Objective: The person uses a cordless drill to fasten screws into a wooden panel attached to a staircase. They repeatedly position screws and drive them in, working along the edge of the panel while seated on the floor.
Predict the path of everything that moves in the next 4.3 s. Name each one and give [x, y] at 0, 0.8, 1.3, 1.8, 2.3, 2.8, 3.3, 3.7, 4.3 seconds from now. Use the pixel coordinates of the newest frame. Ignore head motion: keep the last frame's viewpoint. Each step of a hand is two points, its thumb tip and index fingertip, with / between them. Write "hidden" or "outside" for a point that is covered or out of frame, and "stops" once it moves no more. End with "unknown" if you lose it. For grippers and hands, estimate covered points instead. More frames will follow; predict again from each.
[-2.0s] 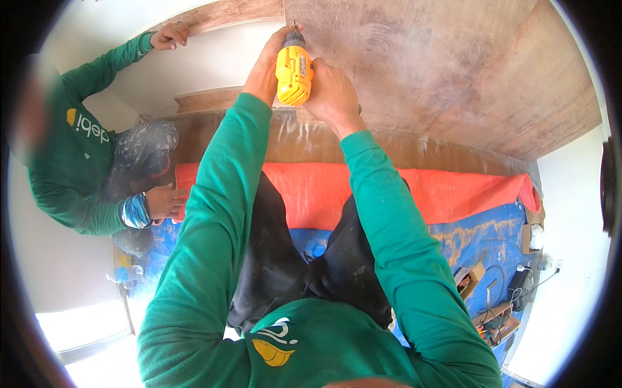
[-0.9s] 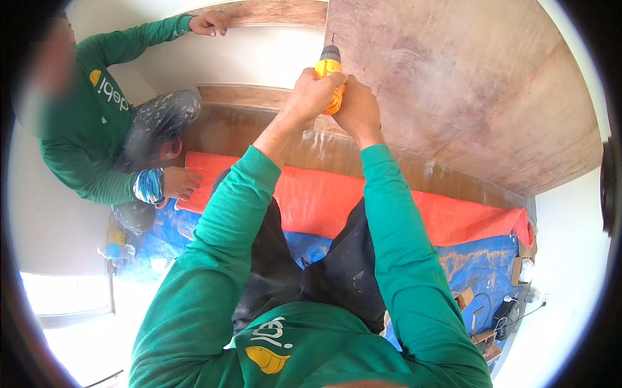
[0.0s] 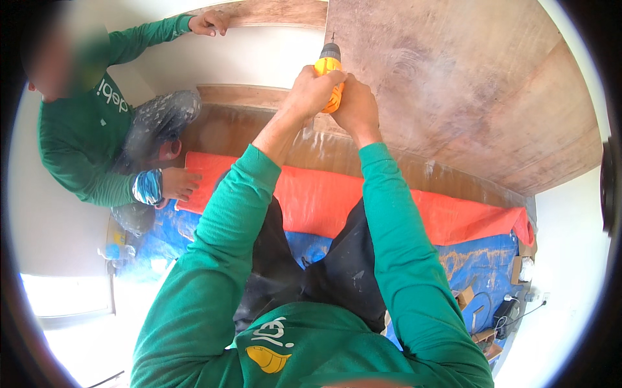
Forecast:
yellow cordless drill: [330, 76] [330, 76] [331, 76] [332, 75] [333, 71] [334, 69] [336, 68] stops
left hand: [343, 74]/[332, 80] [343, 73]/[335, 81] [342, 73]/[333, 79] [344, 68]/[339, 76] [352, 82]/[317, 73] [348, 77]/[321, 70] stops
right hand: [326, 97]/[341, 88] [327, 97]/[340, 88] [325, 96]/[340, 88] [328, 96]/[345, 86] [337, 91]/[348, 85] [341, 89]/[350, 85] [341, 89]/[350, 84] [340, 89]/[349, 83] [341, 84]/[350, 80]

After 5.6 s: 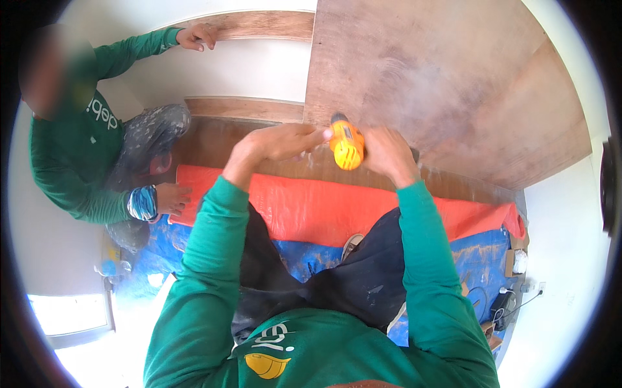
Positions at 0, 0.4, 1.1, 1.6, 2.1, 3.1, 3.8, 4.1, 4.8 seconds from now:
yellow cordless drill: [347, 145] [385, 192] [398, 194] [390, 190] [426, 261] [399, 325] stops
left hand: [327, 141]/[310, 142] outside outside [280, 103]/[274, 94] [259, 124]/[257, 125] [289, 143]/[278, 147] [268, 124]/[270, 121] [261, 168]/[260, 164] [282, 167]/[284, 159]
right hand: [359, 148]/[362, 141] [384, 192]/[384, 187] [379, 193]/[379, 186] [375, 183]/[376, 174] [415, 266]/[424, 264] [453, 226]/[462, 222] [317, 287]/[304, 275] [396, 152]/[402, 146] [382, 182]/[380, 178]

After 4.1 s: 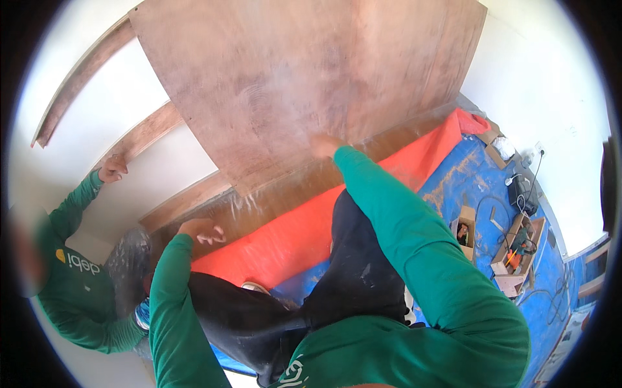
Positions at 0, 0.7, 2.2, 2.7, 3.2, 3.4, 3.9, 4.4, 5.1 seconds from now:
left hand: [221, 237]/[220, 235] [238, 226]/[237, 219] [230, 223]/[228, 220] [230, 222]/[228, 220] [235, 223]/[235, 216] [233, 225]/[231, 216] stops
right hand: [307, 151]/[310, 143] [318, 182]/[315, 180] [315, 184]/[314, 181] [314, 183]/[313, 181] [309, 188]/[309, 184] [305, 189]/[306, 184] [308, 185]/[312, 181] [311, 185]/[315, 180] [312, 184]/[318, 180]

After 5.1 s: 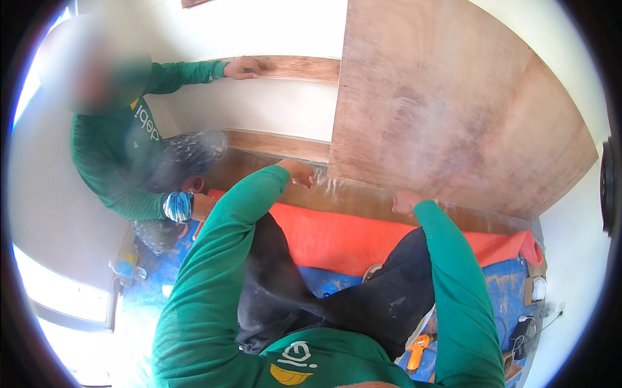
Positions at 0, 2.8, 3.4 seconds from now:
left hand: [306, 190]/[310, 185] [340, 38]/[332, 34] [330, 34]/[325, 31]
right hand: [395, 210]/[401, 211] [341, 194]/[341, 189] [314, 233]/[314, 228]

